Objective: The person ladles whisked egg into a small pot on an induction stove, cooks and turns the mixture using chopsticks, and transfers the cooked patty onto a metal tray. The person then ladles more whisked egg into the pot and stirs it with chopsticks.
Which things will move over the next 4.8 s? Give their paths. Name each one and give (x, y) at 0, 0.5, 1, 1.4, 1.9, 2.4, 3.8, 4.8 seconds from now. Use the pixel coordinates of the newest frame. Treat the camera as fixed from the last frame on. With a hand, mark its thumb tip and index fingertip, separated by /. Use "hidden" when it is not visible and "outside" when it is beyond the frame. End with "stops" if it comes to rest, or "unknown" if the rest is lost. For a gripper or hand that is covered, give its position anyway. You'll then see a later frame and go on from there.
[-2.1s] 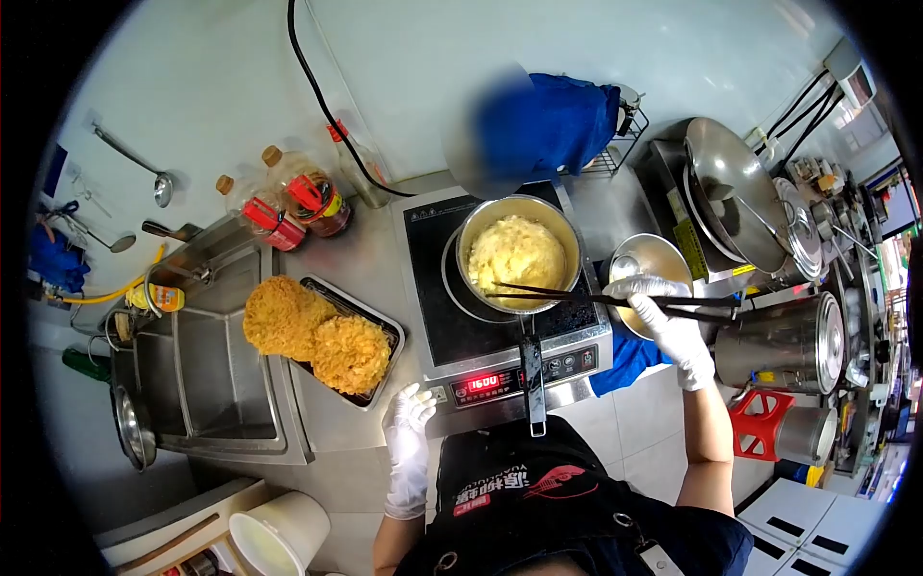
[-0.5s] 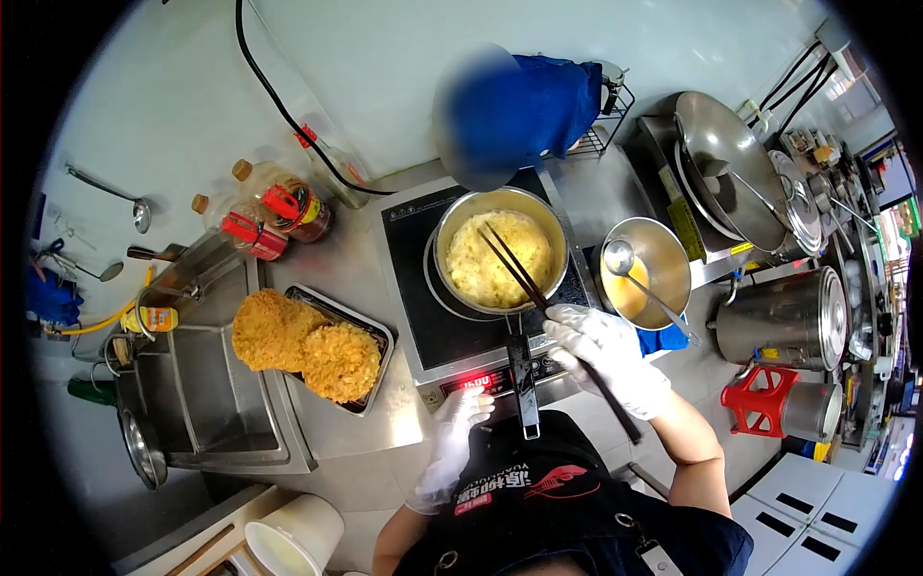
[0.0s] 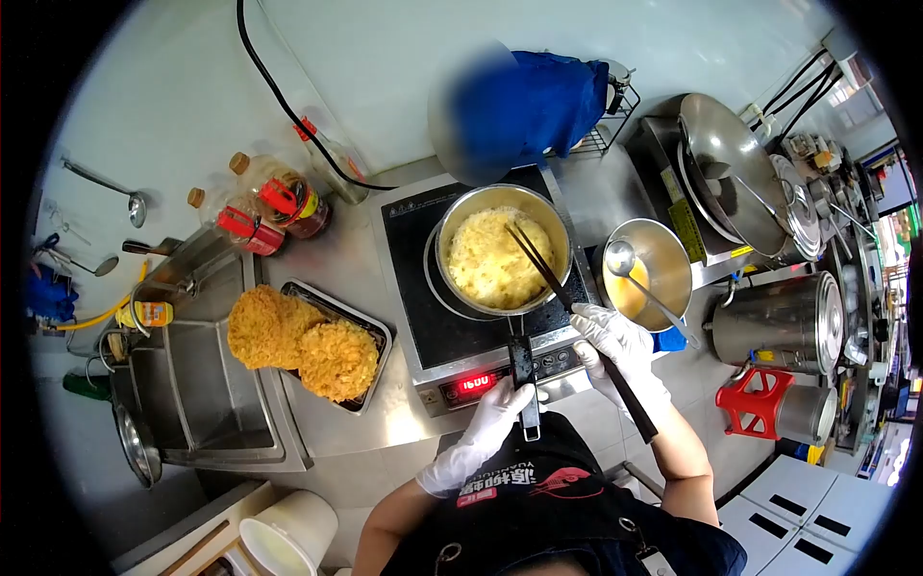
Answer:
long black chopsticks: (583, 325) (611, 297) (643, 380) (628, 411) (556, 377) (621, 350) (613, 355) (625, 330)
small steel pot with black handle: (503, 251) (500, 252) (509, 266) (512, 271) (510, 272) (506, 268) (499, 255) (499, 255)
golden egg patty: (499, 258) (499, 258) (501, 267) (504, 268) (503, 274) (491, 280) (498, 261) (498, 261)
left hand: (528, 386)/(536, 380) (545, 374)/(547, 384) (542, 382)/(542, 395) (541, 384)/(538, 396) (542, 381)/(541, 395) (542, 382)/(543, 397) (490, 399)/(502, 397) (484, 395)/(497, 394)
right hand: (575, 343)/(577, 321) (652, 318)/(646, 306) (666, 418)/(667, 391) (619, 452)/(625, 420) (559, 420)/(550, 403) (633, 347)/(621, 327) (629, 367)/(619, 345) (651, 329)/(641, 318)

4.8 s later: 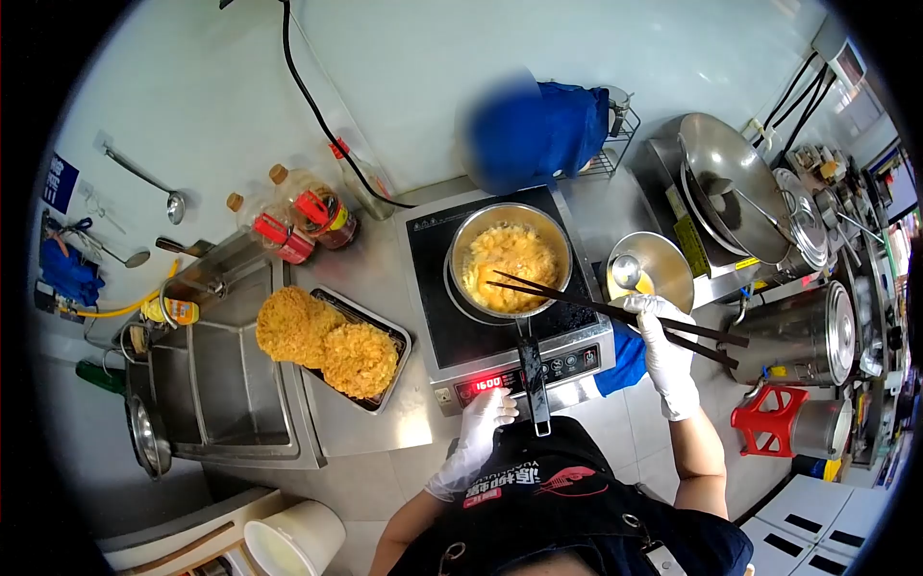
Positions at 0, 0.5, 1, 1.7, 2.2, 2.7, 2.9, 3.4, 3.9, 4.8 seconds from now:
long black chopsticks: (616, 314) (606, 317) (658, 295) (648, 284) (616, 302) (605, 311) (608, 311) (598, 314) (609, 313) (605, 312)
right hand: (638, 311)/(630, 304) (618, 323)/(609, 312) (655, 292)/(659, 288) (637, 281)/(644, 277) (651, 311)/(645, 297) (625, 317)/(618, 310) (628, 317)/(619, 308) (604, 332)/(595, 318) (614, 331)/(611, 316) (620, 324)/(609, 309)

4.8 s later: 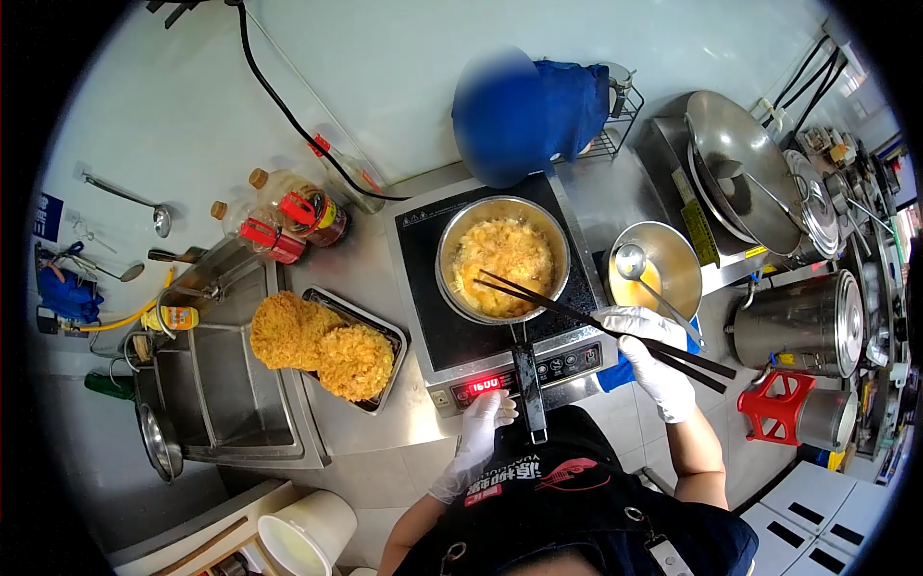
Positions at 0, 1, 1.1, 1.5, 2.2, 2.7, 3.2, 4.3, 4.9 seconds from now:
long black chopsticks: (603, 327) (598, 324) (598, 325) (598, 326) (647, 315) (631, 299) (639, 292) (590, 340) (563, 333)
right hand: (619, 340)/(607, 324) (616, 341)/(602, 324) (615, 342)/(601, 324) (617, 344)/(605, 326) (644, 322)/(647, 300) (605, 298)/(611, 286) (642, 298)/(646, 272) (589, 359)/(595, 343) (558, 360)/(558, 341)

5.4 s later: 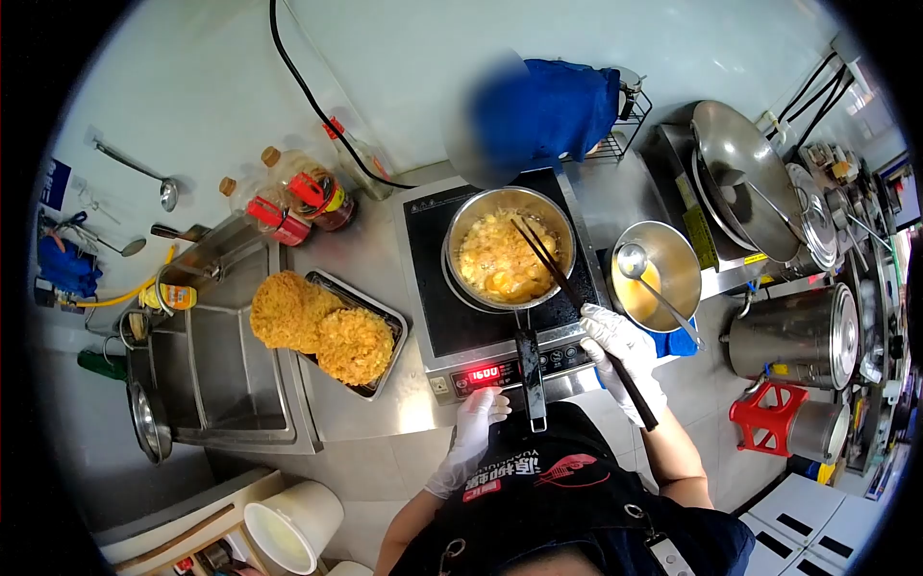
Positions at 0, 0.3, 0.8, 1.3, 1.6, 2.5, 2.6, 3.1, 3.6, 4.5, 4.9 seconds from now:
long black chopsticks: (584, 318) (580, 319) (565, 318) (572, 339) (581, 335) (616, 340) (609, 337) (605, 333) (613, 334) (614, 277) (615, 275)
left hand: (485, 391)/(499, 390) (484, 391)/(497, 392) (482, 392)/(495, 392) (484, 392)/(496, 392) (486, 391)/(498, 391) (508, 379)/(518, 376) (512, 379)/(520, 378) (508, 382)/(520, 383) (506, 379)/(518, 382) (496, 373)/(510, 377) (498, 371)/(512, 376)
right hand: (582, 341)/(584, 324) (577, 344)/(579, 327) (565, 343)/(567, 324) (574, 365)/(574, 347) (586, 362)/(584, 343) (617, 356)/(622, 343) (606, 354)/(612, 339) (599, 340)/(604, 327) (601, 342)/(609, 327) (600, 274)/(607, 262) (618, 277)/(628, 264)

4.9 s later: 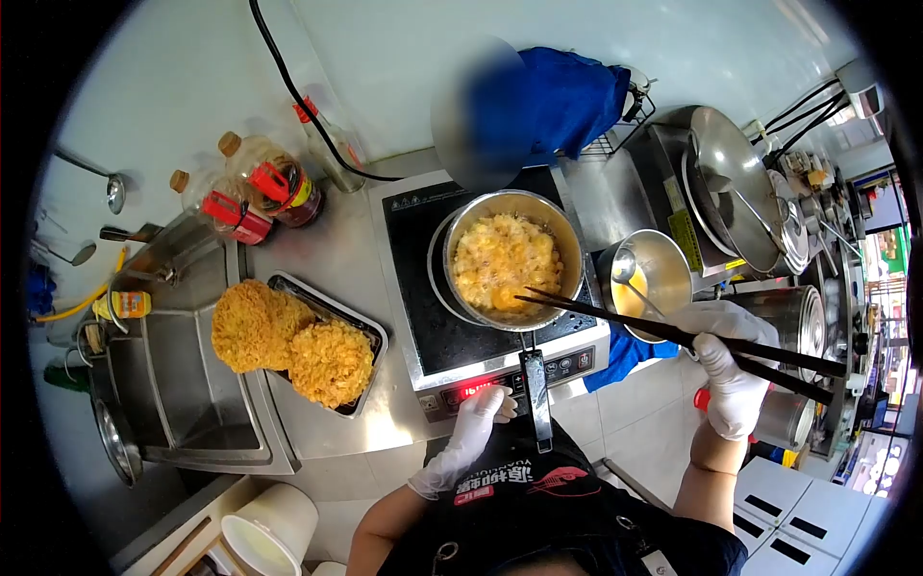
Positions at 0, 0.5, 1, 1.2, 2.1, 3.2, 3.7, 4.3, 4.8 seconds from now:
long black chopsticks: (678, 334) (660, 345) (682, 333) (696, 354) (696, 382) (625, 355) (667, 360) (637, 355) (645, 346)
small steel pot with black handle: (513, 261) (513, 261) (513, 262) (515, 264) (526, 280) (520, 269) (517, 264) (514, 252) (512, 255)
golden egg patty: (506, 264) (506, 264) (506, 264) (506, 264) (516, 279) (518, 271) (541, 287) stops
left hand: (497, 391)/(510, 394) (532, 400)/(538, 397) (556, 406)/(561, 403) (550, 399)/(559, 406) (547, 400)/(546, 407) (550, 394)/(550, 404) (556, 390)/(556, 398) (562, 384)/(560, 393) (565, 385)/(566, 394)
right hand: (687, 341)/(686, 319) (655, 351)/(652, 329) (751, 336)/(736, 328) (753, 353)/(743, 348) (740, 366)/(726, 368) (656, 360)/(640, 346) (684, 349)/(675, 348) (626, 361)/(635, 342) (644, 359)/(648, 339)

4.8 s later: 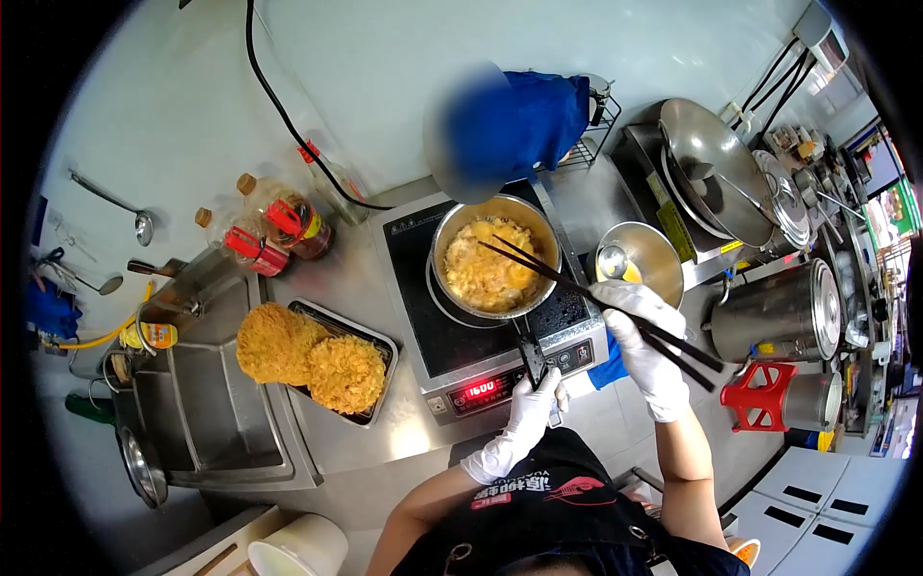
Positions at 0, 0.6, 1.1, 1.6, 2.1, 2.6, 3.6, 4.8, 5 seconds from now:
long black chopsticks: (600, 302) (663, 345) (612, 362) (598, 337) (613, 315) (658, 327) (662, 319) (593, 326) (598, 323)
small steel pot with black handle: (496, 258) (510, 277) (511, 276) (507, 268) (501, 257) (501, 257) (508, 261) (503, 254) (503, 254)
golden egg patty: (492, 265) (492, 278) (490, 277) (513, 263) (527, 261) (504, 264) (496, 264) (524, 251) (529, 249)
left hand: (558, 372)/(560, 381) (559, 380)/(561, 386) (562, 378)/(561, 385) (563, 376)/(566, 378) (562, 368)/(564, 380) (564, 367)/(566, 373) (564, 368)/(566, 370) (551, 349)/(567, 335) (561, 357)/(570, 341)
right hand: (601, 314)/(603, 296) (703, 327)/(699, 329) (644, 362)/(632, 353) (626, 341)/(612, 328) (629, 306)/(619, 299) (663, 320)/(661, 317) (700, 293)/(694, 297) (613, 323)/(598, 313) (620, 321)/(605, 311)

